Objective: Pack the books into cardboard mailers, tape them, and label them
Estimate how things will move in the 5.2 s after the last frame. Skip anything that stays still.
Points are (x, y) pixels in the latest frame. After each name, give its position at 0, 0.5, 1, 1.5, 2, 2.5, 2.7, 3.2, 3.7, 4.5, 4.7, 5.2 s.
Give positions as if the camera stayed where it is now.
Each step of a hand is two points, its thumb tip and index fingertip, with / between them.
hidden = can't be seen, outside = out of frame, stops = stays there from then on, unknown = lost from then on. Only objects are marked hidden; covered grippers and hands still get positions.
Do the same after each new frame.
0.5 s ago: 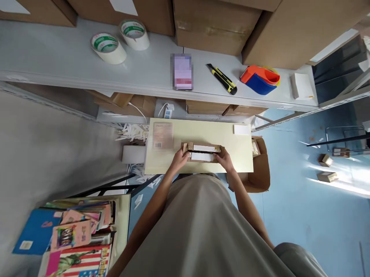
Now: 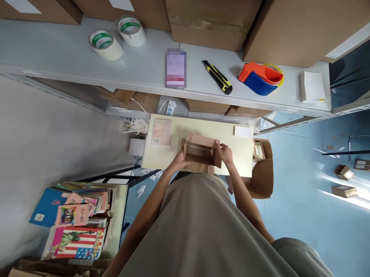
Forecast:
orange and blue tape dispenser: (261, 78) (261, 78) (261, 78) (261, 78) (261, 78) (258, 78) (255, 78) (223, 136) (198, 152) (196, 162) (205, 163) (208, 151)
left hand: (192, 161)/(189, 143) (199, 161)/(187, 141) (193, 146)/(193, 146) (191, 146)/(193, 144) (190, 145)/(192, 145) (226, 109)/(229, 97) (244, 103)/(249, 92) (217, 147)/(214, 144) (183, 148)/(189, 148) (185, 152)/(188, 154) (181, 151)/(185, 153) (184, 143)/(186, 146)
right hand: (214, 141)/(215, 147) (215, 145)/(213, 143) (213, 152)/(214, 144) (213, 151)/(214, 145) (214, 149)/(213, 147) (251, 95)/(261, 79) (254, 88)/(261, 76) (219, 144)/(223, 143) (193, 159)/(197, 154) (189, 165)/(202, 166) (197, 166)/(210, 167) (196, 154)/(211, 156)

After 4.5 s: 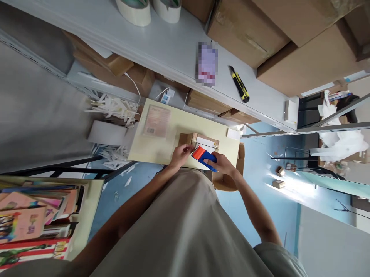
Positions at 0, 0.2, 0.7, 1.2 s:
orange and blue tape dispenser: (205, 158) (214, 159) (218, 148) (218, 147)
left hand: (196, 147)/(195, 150) (191, 145)/(191, 148) (187, 138)/(187, 141) (190, 136)/(188, 137)
right hand: (203, 160)/(211, 161) (211, 161)/(221, 163) (210, 150)/(223, 153) (211, 149)/(223, 151)

